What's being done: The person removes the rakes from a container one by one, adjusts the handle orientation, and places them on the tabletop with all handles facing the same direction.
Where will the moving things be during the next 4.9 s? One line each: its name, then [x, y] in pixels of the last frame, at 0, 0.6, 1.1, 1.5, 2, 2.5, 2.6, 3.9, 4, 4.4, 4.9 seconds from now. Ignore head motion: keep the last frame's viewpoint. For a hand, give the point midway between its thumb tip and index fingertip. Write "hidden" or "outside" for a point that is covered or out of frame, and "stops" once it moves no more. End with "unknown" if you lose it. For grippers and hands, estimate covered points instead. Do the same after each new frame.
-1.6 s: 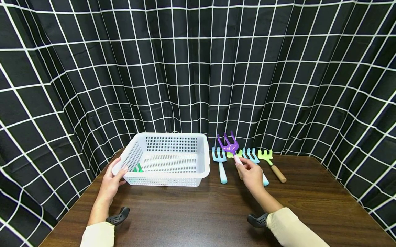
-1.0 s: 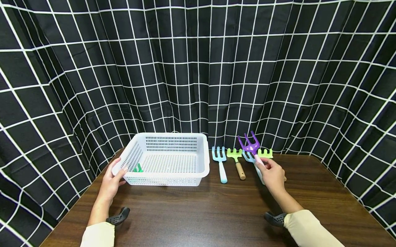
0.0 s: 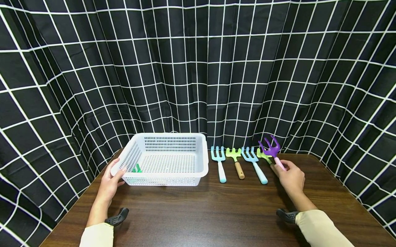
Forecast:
purple rake with pink handle: [276, 158] [288, 165] [290, 170] [290, 173] [290, 174] [291, 172] [291, 171] [291, 166] stops
right hand: [283, 163] [295, 169] [299, 175] [300, 177] [299, 181] [304, 184] [305, 182] [311, 179] [311, 179] [312, 173] [294, 168]

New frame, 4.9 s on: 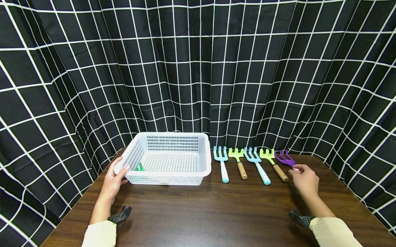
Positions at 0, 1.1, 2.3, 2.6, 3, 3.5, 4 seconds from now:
right hand: [297, 169] [256, 163] [220, 161] [211, 162] [203, 161] [196, 156] [187, 156]

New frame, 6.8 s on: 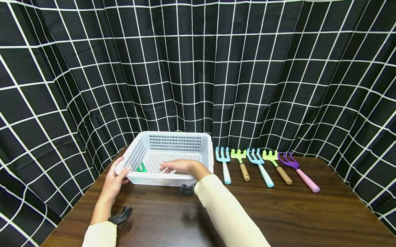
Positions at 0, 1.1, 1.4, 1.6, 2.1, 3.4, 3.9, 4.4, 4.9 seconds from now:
dark green rake with pale wooden handle: [147, 174] [151, 173] [156, 171] [160, 170] [168, 168] [195, 158] [207, 158] [228, 154] [247, 156]
right hand: [164, 167] [163, 162] [165, 158] [168, 158] [179, 158] [211, 150] [228, 152] [250, 153] [270, 155]

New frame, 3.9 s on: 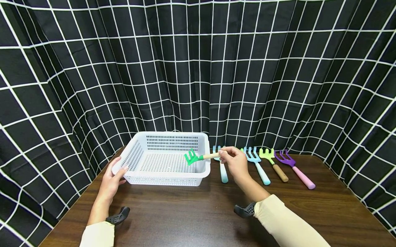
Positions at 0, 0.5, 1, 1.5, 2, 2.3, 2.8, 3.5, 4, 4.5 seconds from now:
dark green rake with pale wooden handle: [204, 157] [225, 153] [243, 155] [264, 160] [279, 163] [289, 162] [302, 164] [324, 174] [321, 171] [317, 170]
right hand: [224, 151] [246, 151] [266, 154] [286, 161] [302, 164] [312, 164] [325, 166] [347, 177] [345, 179] [332, 181]

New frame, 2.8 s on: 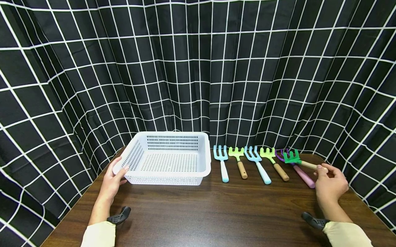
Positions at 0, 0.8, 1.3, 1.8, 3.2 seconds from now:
dark green rake with pale wooden handle: [303, 163] [325, 173] [322, 170] [318, 169] [316, 168]
right hand: [326, 165] [348, 176] [346, 178] [333, 180] [337, 175]

